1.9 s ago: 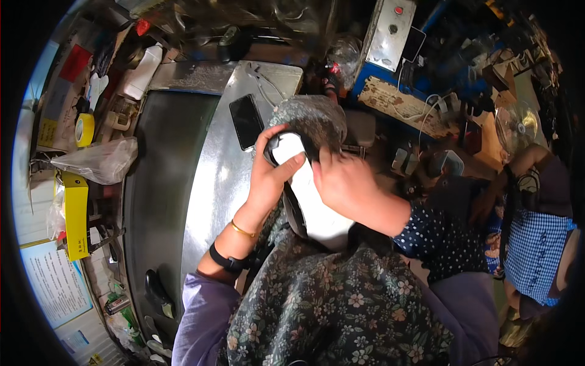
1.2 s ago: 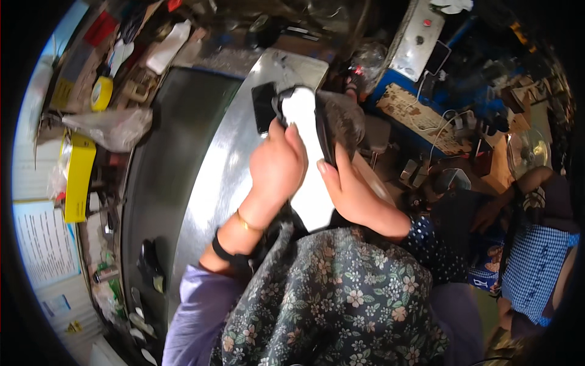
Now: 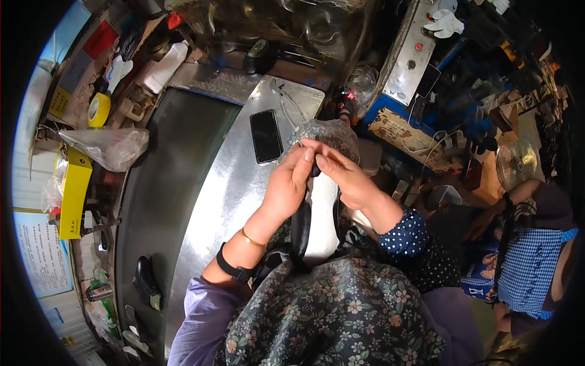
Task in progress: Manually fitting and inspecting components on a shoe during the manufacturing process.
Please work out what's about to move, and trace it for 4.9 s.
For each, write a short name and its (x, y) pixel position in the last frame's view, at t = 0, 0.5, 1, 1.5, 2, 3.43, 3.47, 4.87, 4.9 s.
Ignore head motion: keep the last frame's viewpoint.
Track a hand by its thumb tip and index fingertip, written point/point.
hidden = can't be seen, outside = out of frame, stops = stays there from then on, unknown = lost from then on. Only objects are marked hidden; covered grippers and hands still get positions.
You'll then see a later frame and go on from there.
black leather shoe with white insole: (318, 212) (328, 210) (353, 228) (338, 223) (307, 207) (368, 148) (367, 127) hidden hidden
black leather shoe with white insole: (147, 282) (147, 282) (147, 282) (147, 282) (147, 282) (147, 282) (147, 282) (247, 137) (269, 139)
left hand: (310, 154)/(318, 147) (276, 144)/(299, 148) (277, 136)/(302, 138) (293, 164)/(303, 155) (322, 174)/(329, 154) (238, 181)/(234, 173) (234, 186)/(229, 178) (198, 212)/(201, 208) (215, 216)/(226, 217)
right hand: (320, 154)/(302, 143) (302, 177)/(308, 174) (330, 125)/(314, 136) (300, 169)/(288, 153) (321, 171)/(308, 152) (409, 150)/(403, 147) (406, 135)/(402, 132) (323, 69)/(323, 58) (330, 61)/(326, 54)

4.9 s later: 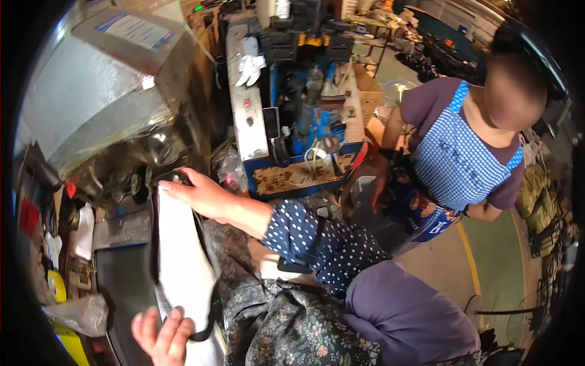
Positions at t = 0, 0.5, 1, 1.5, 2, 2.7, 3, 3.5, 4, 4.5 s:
black leather shoe with white insole: (185, 256) (222, 273) (233, 258) (230, 256) (230, 255) (237, 273) (234, 270) (228, 269) (210, 267) (214, 270)
left hand: (171, 327)/(176, 324) (188, 259)/(171, 244) (189, 243)/(185, 244) (188, 236)/(185, 237) (217, 243)/(187, 224) (214, 253)/(194, 237) (211, 246)/(193, 235) (208, 245)/(194, 229) (194, 250)/(188, 245) (169, 236)/(196, 223)
right hand: (166, 189)/(169, 179) (188, 250)/(187, 237) (206, 246)/(195, 224) (204, 221)/(207, 220) (197, 226)/(202, 220) (231, 234)/(226, 254) (225, 251)/(221, 239) (246, 269)/(238, 249) (214, 262)/(212, 236) (234, 266)/(224, 238)

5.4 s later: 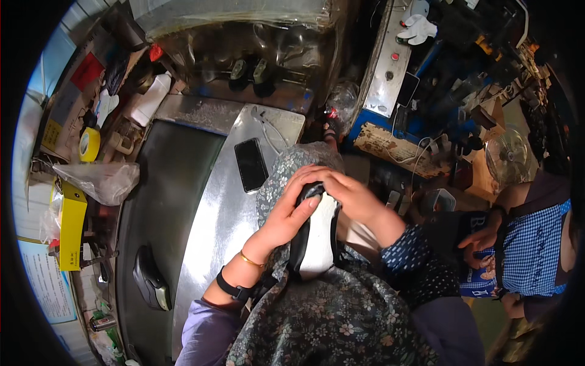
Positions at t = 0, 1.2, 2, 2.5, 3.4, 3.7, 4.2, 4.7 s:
black leather shoe with white insole: (316, 231) (352, 204) (271, 85) (271, 85) (253, 74) (282, 82) stops
black leather shoe with white insole: (151, 277) (151, 277) (151, 277) hidden hidden hidden hidden (155, 244)
left hand: (318, 204)/(319, 175) (235, 192)/(232, 184) (241, 204)/(235, 190) (248, 106)/(246, 107) (277, 89)/(273, 76) (293, 169)/(300, 152) (329, 233)/(337, 216) (175, 260)/(159, 260)
right hand: (322, 185)/(306, 181) (398, 213)/(392, 193) (301, 132)/(300, 126) (322, 242)/(325, 236) (319, 233)/(322, 233) (321, 236)/(322, 233) (321, 227)/(322, 219) (342, 224)/(342, 218)

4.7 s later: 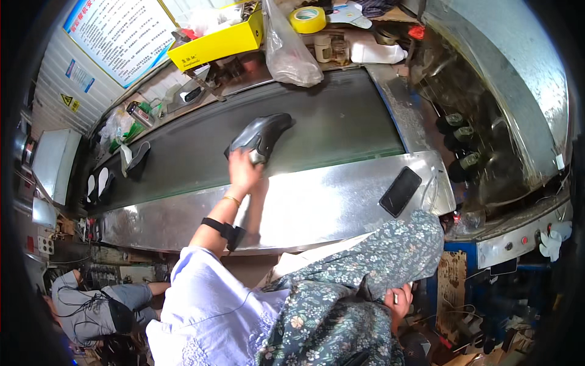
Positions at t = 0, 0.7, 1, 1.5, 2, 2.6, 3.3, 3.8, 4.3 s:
black leather shoe with white insole: (260, 137) (303, 139) (321, 135) (428, 292) (406, 303) (395, 295) (402, 298) (395, 287) (400, 294)
left hand: (258, 166)/(247, 150) (290, 147)/(286, 123) (309, 137)/(305, 137) (373, 291)/(397, 256) (428, 274)/(446, 257) (419, 238)/(435, 222) (435, 229)/(439, 222) (415, 213)/(412, 212) (422, 240)/(426, 226)
right hand: (386, 293)/(391, 290) (379, 286)/(382, 283) (391, 280)/(393, 276) (442, 287)/(461, 275) (430, 266)/(440, 257) (425, 256)/(434, 243) (443, 232)/(446, 240) (426, 244)/(436, 239) (430, 261)/(440, 238)

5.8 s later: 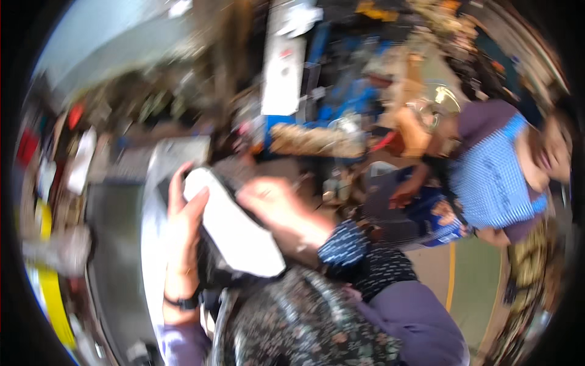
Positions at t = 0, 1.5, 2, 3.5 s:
black leather shoe with white insole: (233, 227) (226, 223) (225, 242) (223, 242)
left hand: (205, 195)/(193, 169) (206, 233)/(202, 239) (183, 188)/(205, 179) (224, 215)/(218, 187)
right hand: (249, 199)/(248, 207) (228, 221)/(234, 194) (239, 255)/(236, 213) (225, 208)/(204, 192)

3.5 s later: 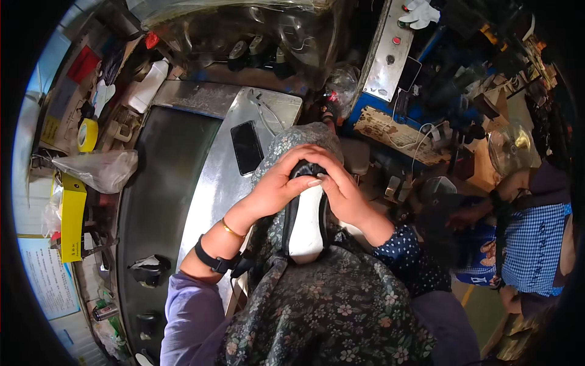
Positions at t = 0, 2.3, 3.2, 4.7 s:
right hand: (320, 178)/(304, 155) (251, 183)/(249, 182) (261, 181)/(270, 175) (265, 185)/(271, 177)

